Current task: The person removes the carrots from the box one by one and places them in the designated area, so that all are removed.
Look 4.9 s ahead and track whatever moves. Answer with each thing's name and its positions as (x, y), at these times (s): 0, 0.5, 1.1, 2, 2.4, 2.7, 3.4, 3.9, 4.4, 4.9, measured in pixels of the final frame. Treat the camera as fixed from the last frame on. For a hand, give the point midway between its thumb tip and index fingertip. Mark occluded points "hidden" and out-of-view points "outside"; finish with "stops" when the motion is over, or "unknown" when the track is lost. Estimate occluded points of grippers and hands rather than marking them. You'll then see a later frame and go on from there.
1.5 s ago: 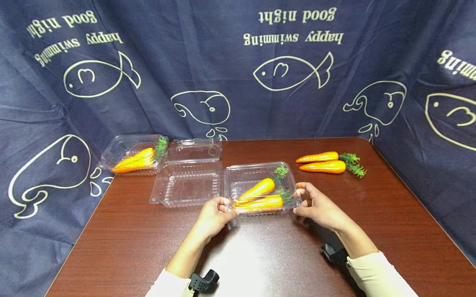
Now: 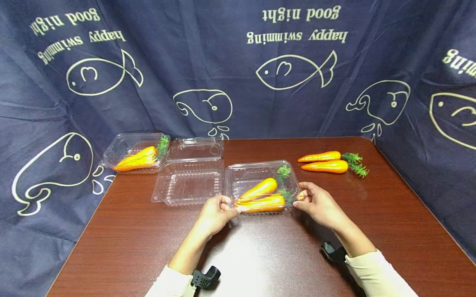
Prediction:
right hand: (301, 195) (300, 195) (299, 196) (300, 196) (299, 197) (299, 197) (300, 194) (304, 173) (303, 159) (304, 155)

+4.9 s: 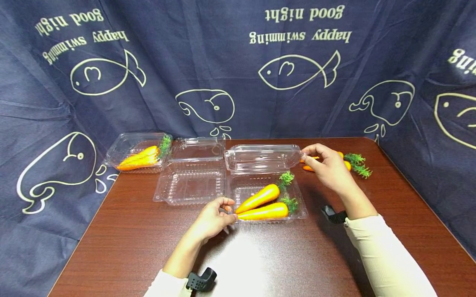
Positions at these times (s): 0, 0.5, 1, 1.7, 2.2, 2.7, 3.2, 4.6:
right hand: (307, 156) (306, 146) (301, 147) (295, 157) (293, 162) (286, 153) (265, 170) (255, 200)

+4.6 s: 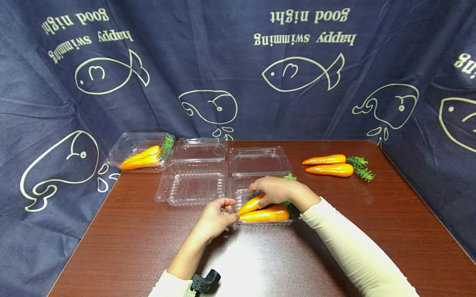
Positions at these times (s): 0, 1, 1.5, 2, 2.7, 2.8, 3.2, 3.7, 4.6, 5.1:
orange toy carrot with green leaves: (264, 199) (264, 199) (262, 196) (265, 191) (286, 182) (291, 181) (311, 181) (328, 181) (334, 179) (335, 181)
right hand: (257, 202) (262, 204) (261, 199) (264, 194) (287, 183) (292, 182) (313, 183) (329, 182) (336, 180) (336, 181)

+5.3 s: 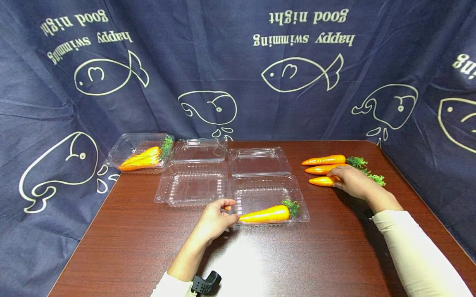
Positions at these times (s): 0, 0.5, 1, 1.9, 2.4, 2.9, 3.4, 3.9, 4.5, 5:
orange toy carrot with green leaves: (270, 214) (270, 214) (270, 214) (270, 214) (270, 215) (269, 216) (270, 214) (267, 206) (269, 198) (280, 192)
right hand: (336, 181) (328, 180) (310, 177) (270, 199) (267, 213) (268, 217) (269, 216) (269, 208) (271, 199) (282, 193)

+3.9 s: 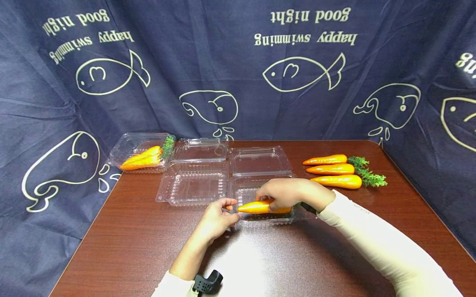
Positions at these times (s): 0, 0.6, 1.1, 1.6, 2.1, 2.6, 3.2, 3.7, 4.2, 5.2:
orange toy carrot with green leaves: (269, 206) (271, 198) (282, 192) (300, 190) (320, 188) (337, 188) (346, 193) (344, 191) (343, 192) (354, 202)
right hand: (270, 208) (272, 199) (284, 193) (302, 192) (320, 190) (339, 190) (349, 194) (346, 192) (346, 193) (313, 183)

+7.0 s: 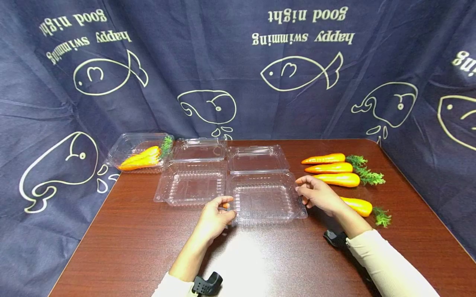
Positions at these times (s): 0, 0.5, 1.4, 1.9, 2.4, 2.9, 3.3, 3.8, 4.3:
clear plastic clamshell box of carrots: (141, 153) (141, 153) (141, 153) (142, 152) (141, 152) (141, 153) (141, 155) (137, 160) (129, 170)
left hand: (239, 208) (235, 206) (155, 157) (144, 145) (144, 152) (144, 153) (143, 155) (139, 162) (131, 174)
right hand: (301, 187) (301, 187) (301, 188) (302, 186) (301, 185) (298, 186) (298, 186) (297, 181) (297, 177)

